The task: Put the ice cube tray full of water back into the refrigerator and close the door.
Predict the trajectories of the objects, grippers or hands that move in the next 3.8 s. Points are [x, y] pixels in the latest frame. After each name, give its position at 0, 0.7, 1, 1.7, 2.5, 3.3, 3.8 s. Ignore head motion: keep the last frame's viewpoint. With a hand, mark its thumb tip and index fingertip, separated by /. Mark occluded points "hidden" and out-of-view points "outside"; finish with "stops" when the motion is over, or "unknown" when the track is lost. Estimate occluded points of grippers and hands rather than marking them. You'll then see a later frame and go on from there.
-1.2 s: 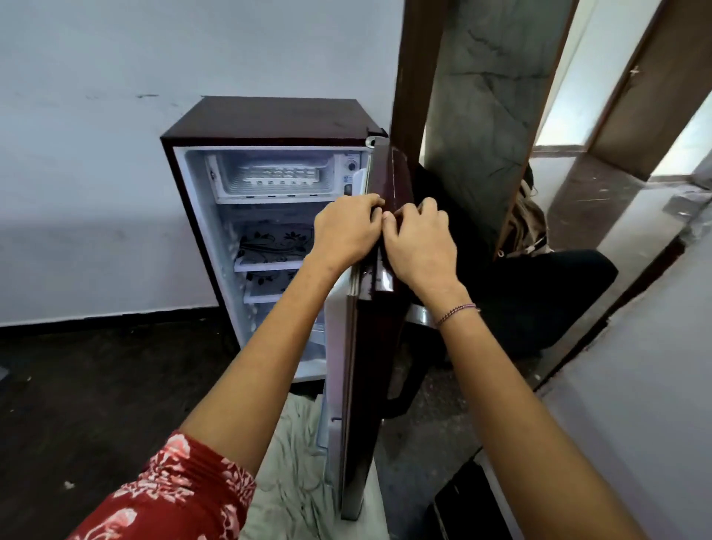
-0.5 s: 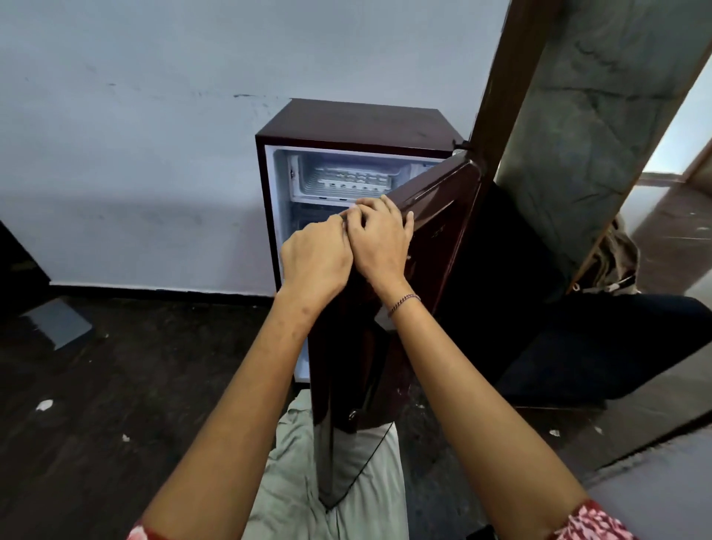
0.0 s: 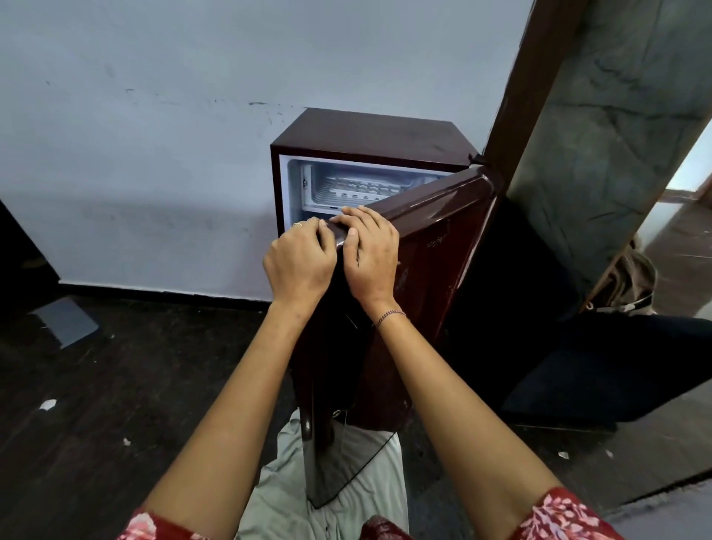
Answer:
maroon refrigerator door: [392, 317] [365, 268] [355, 255] [348, 250] [353, 230] [353, 230] [353, 237]
left hand: [319, 221]/[318, 239] [264, 196]/[267, 198] [282, 213]/[250, 190] [294, 254]/[277, 245] [285, 211]/[291, 226] [285, 211]/[292, 223] [278, 225]/[279, 217]
right hand: [356, 227]/[336, 219] [303, 199]/[301, 187] [299, 212]/[310, 190] [283, 307]/[290, 294] [276, 262]/[282, 253] [275, 259]/[286, 253] [276, 255]/[289, 250]

